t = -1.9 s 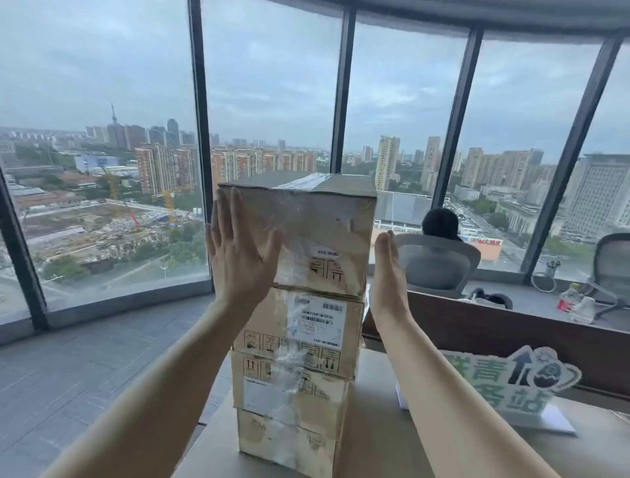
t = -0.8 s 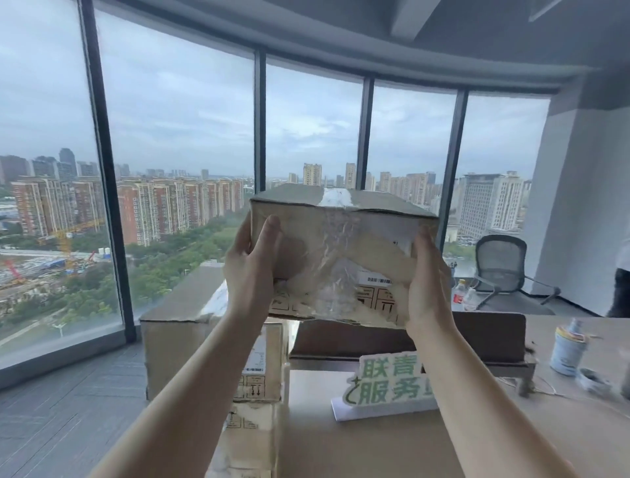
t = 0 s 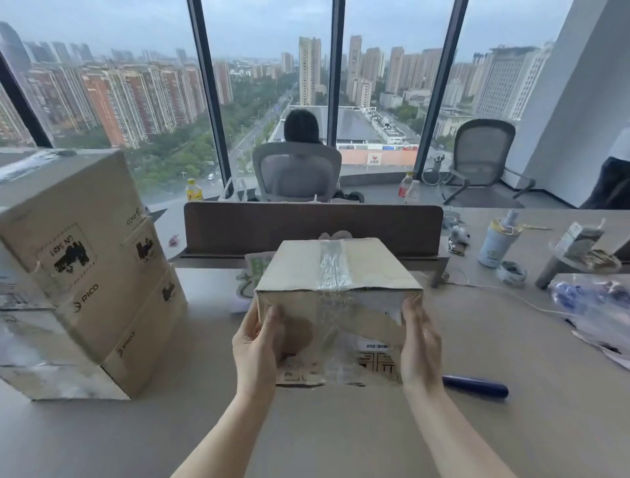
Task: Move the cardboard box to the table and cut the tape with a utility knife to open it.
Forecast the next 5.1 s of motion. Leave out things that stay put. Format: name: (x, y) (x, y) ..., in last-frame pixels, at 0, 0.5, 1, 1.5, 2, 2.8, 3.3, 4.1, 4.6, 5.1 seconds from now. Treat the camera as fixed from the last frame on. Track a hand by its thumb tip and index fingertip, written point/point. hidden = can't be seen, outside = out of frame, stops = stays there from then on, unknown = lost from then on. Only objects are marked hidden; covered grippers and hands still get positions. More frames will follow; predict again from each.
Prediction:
taped brown cardboard box: (337, 310) (336, 354) (333, 366) (327, 365) (332, 370) (334, 365) (333, 365) (332, 370) (336, 364) (327, 367)
blue utility knife: (474, 386) (474, 386) (474, 386) (471, 383) (389, 285) (333, 274) (343, 276) (372, 294) (340, 312) (334, 345)
left hand: (282, 306)/(276, 293) (282, 356)/(280, 346) (292, 370)/(274, 347) (313, 320)/(305, 307) (308, 300)/(301, 288) (301, 298)/(304, 291) (303, 296)/(303, 291) (307, 302)/(302, 288) (311, 323)/(307, 300) (310, 321)/(306, 302)
right hand: (411, 295)/(392, 298) (400, 361)/(388, 357) (418, 387)/(413, 381) (466, 388)/(458, 381) (393, 288)/(383, 285) (334, 275)/(328, 278) (343, 276)/(335, 279) (352, 280)/(356, 289) (340, 304)/(333, 307) (336, 331)/(331, 336)

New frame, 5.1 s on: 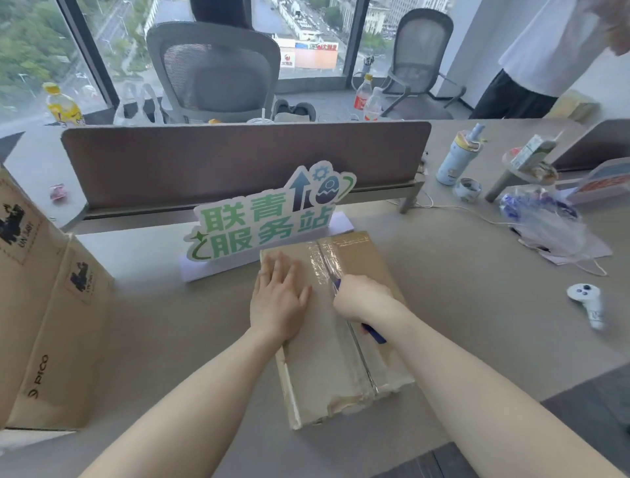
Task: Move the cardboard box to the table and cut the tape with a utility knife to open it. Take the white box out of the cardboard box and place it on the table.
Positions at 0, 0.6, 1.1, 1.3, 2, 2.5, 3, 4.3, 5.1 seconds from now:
taped brown cardboard box: (337, 330) (340, 328) (343, 333) (347, 340) (334, 336) (331, 335) (336, 339) (336, 327) (351, 320)
blue utility knife: (360, 317) (392, 403) outside (423, 472) (357, 473) outside (454, 415) (464, 308) (464, 308)
left hand: (306, 282)/(293, 258) (306, 282)/(292, 259) (318, 310)/(305, 283) (328, 350)/(324, 315) (326, 351)/(334, 322) (328, 349)/(334, 321) (332, 329)/(330, 308) (309, 256)/(292, 237) (325, 227)/(297, 229)
right hand: (352, 296)/(344, 300) (390, 389)/(380, 377) (437, 456)/(433, 460) (424, 448)/(411, 448) (363, 450)/(352, 448) (340, 464)/(331, 464) (460, 393)/(448, 392) (374, 264)/(366, 254) (331, 215)/(349, 219)

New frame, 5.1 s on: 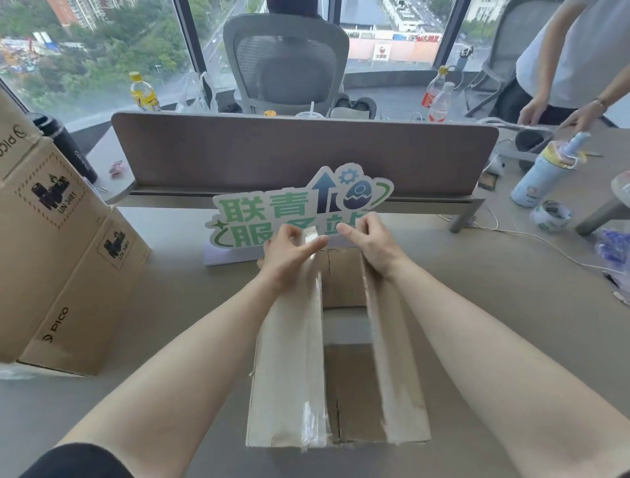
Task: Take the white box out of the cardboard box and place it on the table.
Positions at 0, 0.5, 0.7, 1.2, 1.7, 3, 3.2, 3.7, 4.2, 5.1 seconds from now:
taped brown cardboard box: (338, 345) (333, 341) (331, 344) (331, 364) (332, 355) (331, 371) (336, 404) (333, 428) (330, 384) (333, 413)
white box: (346, 325) (346, 325) (346, 325) (346, 325) (346, 325) (346, 325) (346, 325) (346, 325) (346, 325) (329, 360)
left hand: (327, 237)/(304, 234) (217, 239)/(213, 216) (261, 289)/(239, 270) (285, 334)/(260, 283) (273, 238)/(260, 213) (288, 342)/(275, 362) (287, 388)/(293, 389) outside/(246, 402) outside/(247, 408) (280, 380)/(252, 346)
right hand: (338, 225)/(360, 233) (432, 276)/(444, 247) (391, 295)/(406, 294) (380, 330)/(400, 298) (399, 250)/(413, 213) (381, 363)/(386, 378) (407, 373)/(418, 415) outside/(397, 410) outside/(413, 410) (385, 364)/(400, 374)

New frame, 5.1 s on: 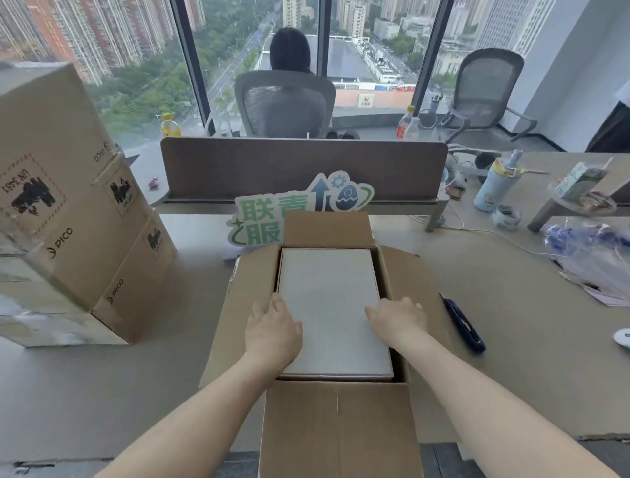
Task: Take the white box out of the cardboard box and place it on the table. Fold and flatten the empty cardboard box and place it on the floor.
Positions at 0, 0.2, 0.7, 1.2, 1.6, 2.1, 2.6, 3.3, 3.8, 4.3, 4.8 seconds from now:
white box: (330, 310) (330, 312) (332, 315) (337, 311) (340, 285) (454, 215) (515, 232) (503, 256) (508, 254) stops
left hand: (294, 317)/(271, 296) (295, 303)/(274, 295) (287, 300)/(292, 308) (292, 300)/(287, 308) (289, 257)/(279, 270) (416, 182)/(402, 175) (495, 212)/(488, 207) (491, 237)/(486, 233) (436, 235)/(435, 228) (266, 320)/(282, 309) (264, 408)/(280, 370)
right hand: (372, 304)/(384, 316) (379, 302)/(385, 320) (395, 313)/(387, 319) (386, 302)/(399, 304) (392, 269)/(402, 284) (526, 193)/(529, 211) (573, 215)/(575, 227) (552, 241)/(554, 252) (475, 252)/(466, 237) (412, 327)/(391, 312) (411, 401)/(393, 366)

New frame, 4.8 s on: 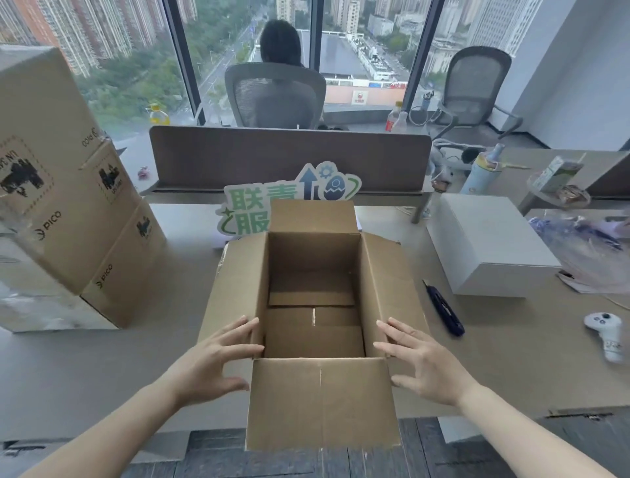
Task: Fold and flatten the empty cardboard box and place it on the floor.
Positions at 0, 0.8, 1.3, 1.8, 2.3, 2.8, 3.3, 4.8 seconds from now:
taped brown cardboard box: (315, 315) (318, 304) (319, 304) (325, 308) (317, 310) (316, 307) (315, 285) (321, 299)
blue utility knife: (444, 309) (444, 309) (444, 309) (444, 309) (444, 309) (444, 309) (444, 309) (432, 299)
left hand: (250, 384)/(266, 350) (261, 343)/(263, 329) (261, 381)/(251, 360) (263, 312)/(252, 277) (243, 265)/(261, 264) (250, 338)/(254, 311) (248, 238)/(247, 240) (297, 243)/(278, 227)
right hand: (391, 377)/(374, 346) (374, 339)/(371, 323) (385, 382)/(385, 358) (392, 309)/(395, 277) (383, 267)/(382, 246) (391, 326)/(379, 313) (381, 271)/(378, 248) (442, 307)/(439, 301)

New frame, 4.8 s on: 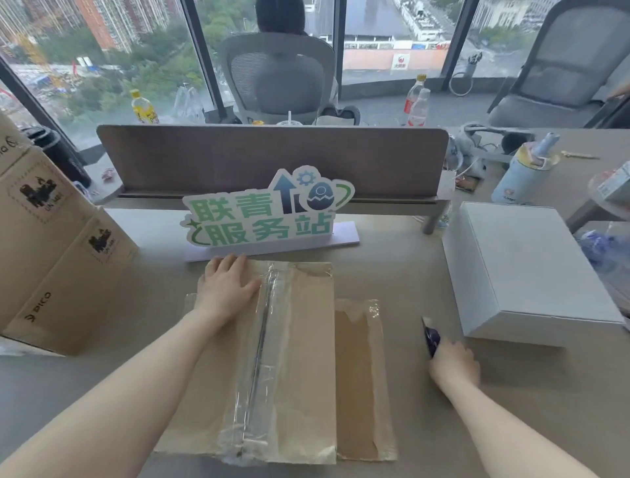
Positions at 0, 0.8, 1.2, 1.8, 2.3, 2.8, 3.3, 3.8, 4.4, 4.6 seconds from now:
taped brown cardboard box: (266, 363) (271, 359) (268, 355) (266, 358) (268, 358) (268, 361) (244, 367) (257, 367) (265, 369) (267, 371)
blue utility knife: (433, 341) (282, 247) (277, 247) (299, 250) (309, 241) (282, 304) (258, 298) (266, 386) outside outside
left hand: (258, 275)/(239, 251) (247, 273)/(239, 257) (245, 275)/(241, 259) (250, 270)/(247, 260) (246, 268)/(242, 259) (242, 288)/(241, 259) (241, 298)/(237, 267) (243, 300)/(237, 269) (242, 301)/(240, 272) (238, 299)/(234, 271)
right hand: (444, 356)/(443, 345) (283, 250)/(285, 252) (281, 249)/(282, 252) (303, 253)/(300, 256) (308, 240)/(308, 241) (283, 292)/(276, 290) (261, 305)/(254, 306) (259, 383)/(258, 381) outside outside

